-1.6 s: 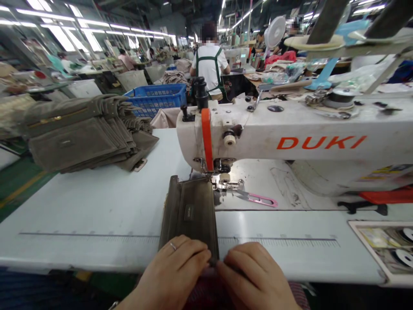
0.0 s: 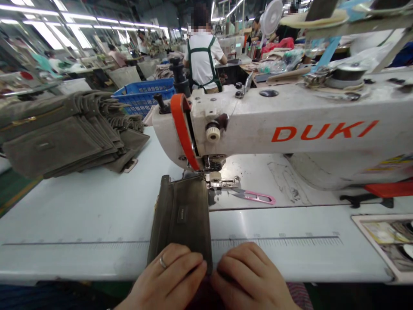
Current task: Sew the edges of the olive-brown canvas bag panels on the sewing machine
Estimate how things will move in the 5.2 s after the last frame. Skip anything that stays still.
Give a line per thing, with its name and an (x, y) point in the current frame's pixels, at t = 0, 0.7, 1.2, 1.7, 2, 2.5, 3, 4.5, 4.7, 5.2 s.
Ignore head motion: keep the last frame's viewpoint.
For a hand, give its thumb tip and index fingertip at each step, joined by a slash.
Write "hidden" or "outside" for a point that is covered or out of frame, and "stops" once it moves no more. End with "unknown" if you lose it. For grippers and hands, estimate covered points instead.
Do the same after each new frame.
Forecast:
olive-brown canvas bag panel: (183, 220) hidden hidden (178, 190) (177, 178) (174, 164) (172, 157) (166, 201) (163, 193) (164, 179)

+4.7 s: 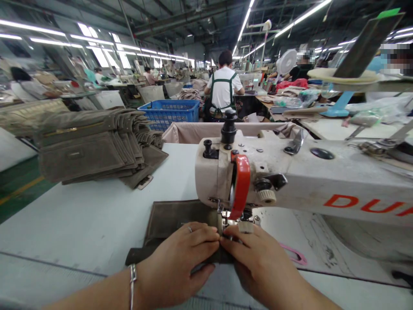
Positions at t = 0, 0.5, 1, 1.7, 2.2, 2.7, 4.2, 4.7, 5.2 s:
olive-brown canvas bag panel: (177, 224) (179, 206) (182, 195) (181, 197) (181, 193) (180, 194) hidden hidden hidden
olive-brown canvas bag panel: (75, 150) (75, 150) (75, 150) (75, 150) (75, 150) (75, 150) (75, 150) (66, 144) (142, 280)
left hand: (211, 263)/(225, 248) (214, 238)/(223, 225) (212, 234)/(218, 230) (217, 224)/(220, 224) (216, 219)/(219, 222) (215, 219)/(218, 220) outside (71, 160)/(78, 157) (146, 254)/(149, 225)
right hand: (238, 251)/(218, 242) (238, 245)/(221, 228) (238, 229)/(242, 240) (231, 232)/(225, 235) (232, 226)/(225, 227) (233, 224)/(226, 226) unknown

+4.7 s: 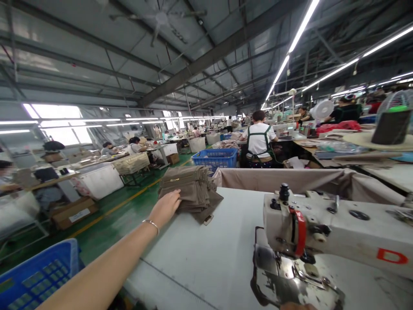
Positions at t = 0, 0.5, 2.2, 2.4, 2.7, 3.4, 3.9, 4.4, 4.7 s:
olive-brown canvas bag panel: (177, 188) (222, 305) outside outside (242, 267) (239, 263) (240, 259) stops
left hand: (179, 197)/(181, 196) (222, 281)/(220, 256) outside (262, 299)/(257, 298) (267, 246)/(265, 241) (272, 278)/(285, 276) (271, 277)/(285, 275) (273, 276)/(287, 276) (277, 297)/(285, 269)

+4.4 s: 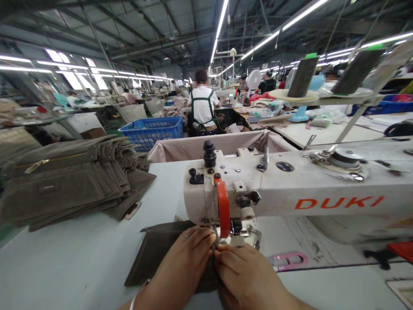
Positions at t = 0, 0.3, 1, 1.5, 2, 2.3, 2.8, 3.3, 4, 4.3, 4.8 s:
olive-brown canvas bag panel: (165, 253) (167, 251) (169, 251) (168, 250) (173, 235) (174, 233) (173, 236) (174, 237) (173, 228) (174, 217) (174, 212)
left hand: (206, 250)/(219, 243) (209, 270)/(218, 238) (202, 261)/(217, 248) (217, 275)/(225, 259) (208, 256)/(224, 248) (210, 263)/(219, 256) (215, 264)/(223, 264) (215, 268)/(223, 267) (213, 259)/(217, 263) (213, 243)/(216, 247) (211, 230)/(213, 231)
right hand: (220, 271)/(210, 266) (244, 280)/(219, 271) (232, 288)/(224, 295) (226, 289)/(216, 290) (227, 281)/(212, 277) (239, 277)/(222, 274) (237, 278)/(221, 276) (239, 279)/(224, 280) (235, 270)/(215, 261) (231, 260)/(216, 247) (229, 259)/(217, 243)

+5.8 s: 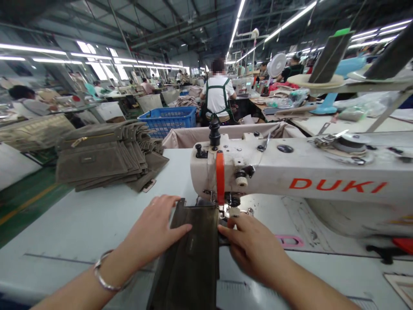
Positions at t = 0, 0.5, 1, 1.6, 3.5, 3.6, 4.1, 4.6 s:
olive-brown canvas bag panel: (190, 250) (193, 248) (189, 254) (189, 256) (194, 215) (194, 211) (192, 194) (190, 183)
right hand: (235, 239)/(216, 230) (220, 249)/(213, 241) outside outside (223, 267)/(214, 262) (224, 264)/(214, 258) (225, 243)/(216, 232) (224, 230)/(214, 222)

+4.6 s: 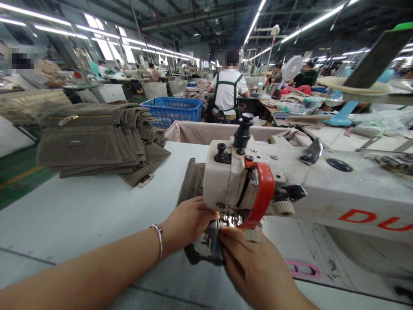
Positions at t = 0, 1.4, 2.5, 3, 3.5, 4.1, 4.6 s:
olive-brown canvas bag panel: (194, 184) (178, 247) (179, 212) (188, 190) (183, 201) (183, 195) (183, 194)
left hand: (214, 219)/(220, 221) (212, 289)/(220, 271) (215, 250)/(224, 239) (212, 229)/(217, 226) (220, 234)/(223, 237) (217, 222)/(221, 225) (217, 221)/(222, 223)
right hand: (229, 247)/(218, 236) (236, 268)/(228, 274) (237, 255)/(220, 239) (242, 237)/(237, 234) (232, 243)/(224, 242) (235, 232)/(225, 230) (234, 230)/(225, 228)

